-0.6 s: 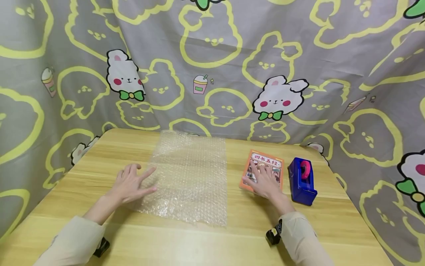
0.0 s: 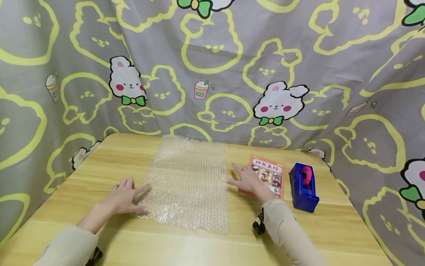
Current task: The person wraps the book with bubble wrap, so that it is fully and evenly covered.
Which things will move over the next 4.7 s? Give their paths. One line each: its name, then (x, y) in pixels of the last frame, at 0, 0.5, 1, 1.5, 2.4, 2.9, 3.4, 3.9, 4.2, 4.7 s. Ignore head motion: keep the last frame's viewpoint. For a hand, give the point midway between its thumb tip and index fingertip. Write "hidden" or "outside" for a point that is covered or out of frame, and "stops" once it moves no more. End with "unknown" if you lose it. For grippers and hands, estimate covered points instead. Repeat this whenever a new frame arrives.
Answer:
clear bubble wrap sheet: (189, 182) (188, 182) (191, 183) (194, 182) (195, 181) (197, 180) (198, 181) (199, 181) (199, 181) (196, 177)
left hand: (148, 200) (146, 204) (147, 204) (148, 200) (152, 194) (153, 188) (154, 187) (155, 187) (156, 186) (199, 187)
right hand: (230, 172) (221, 180) (223, 183) (225, 185) (228, 190) (228, 190) (228, 191) (230, 195) (232, 199) (233, 186)

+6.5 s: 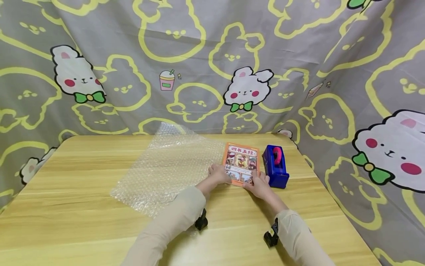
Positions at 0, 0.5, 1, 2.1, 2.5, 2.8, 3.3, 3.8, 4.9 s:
orange illustrated book: (240, 164) (241, 163) (241, 157) (219, 152) (204, 152) (190, 156) (181, 161) (178, 163) (178, 164)
left hand: (229, 180) (226, 170) (225, 164) (200, 164) (184, 165) (172, 169) (163, 174) (160, 177) (161, 178)
right hand: (250, 177) (252, 176) (255, 168) (236, 161) (221, 159) (207, 161) (196, 166) (193, 168) (193, 169)

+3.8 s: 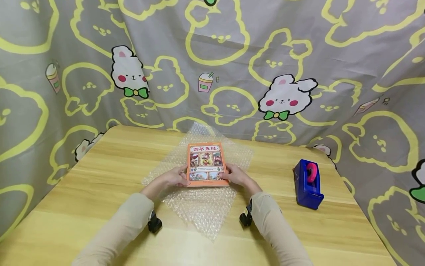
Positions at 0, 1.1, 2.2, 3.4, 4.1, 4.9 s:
clear bubble wrap sheet: (200, 177) (200, 177) (200, 177) (197, 177) (198, 167) (199, 164)
right hand: (219, 171) (219, 172) (222, 175) (224, 207) (225, 189) (224, 183)

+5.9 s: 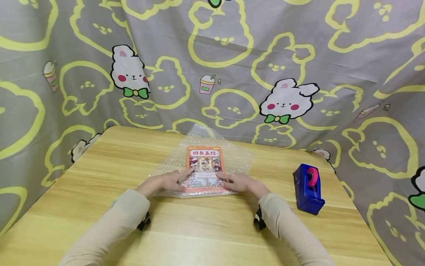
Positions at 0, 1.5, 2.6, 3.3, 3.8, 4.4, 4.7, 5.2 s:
clear bubble wrap sheet: (203, 168) (216, 186) (222, 195) (220, 196) (220, 195) (221, 193) (220, 196) (220, 198)
orange illustrated book: (205, 169) (219, 187) (224, 196) stops
left hand: (190, 179) (204, 203) (209, 215) (209, 215) (209, 216) (209, 216) (208, 214) (214, 213)
right hand: (219, 180) (233, 206) (239, 213) (244, 157) (244, 156) (241, 161) (238, 173) (235, 185)

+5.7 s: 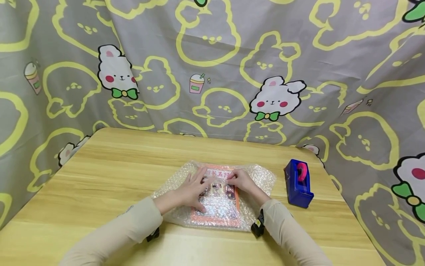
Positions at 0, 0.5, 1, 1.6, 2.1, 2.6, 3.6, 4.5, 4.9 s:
left hand: (211, 196) (211, 202) (212, 202) (212, 202) (211, 203) (210, 204) (210, 204) (211, 200) (212, 203)
right hand: (228, 183) (231, 174) (243, 171) (264, 185) (260, 192) (260, 185) (231, 176) (222, 184) (223, 185)

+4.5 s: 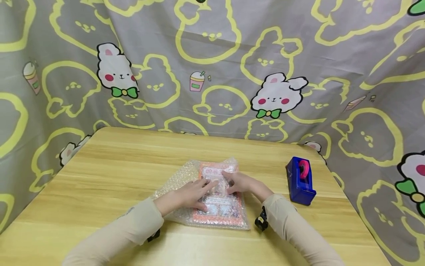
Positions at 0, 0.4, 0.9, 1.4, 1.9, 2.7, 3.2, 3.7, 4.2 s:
left hand: (213, 198) (213, 202) (213, 201) (213, 201) (212, 201) (179, 190) (172, 182) (174, 177) (195, 177)

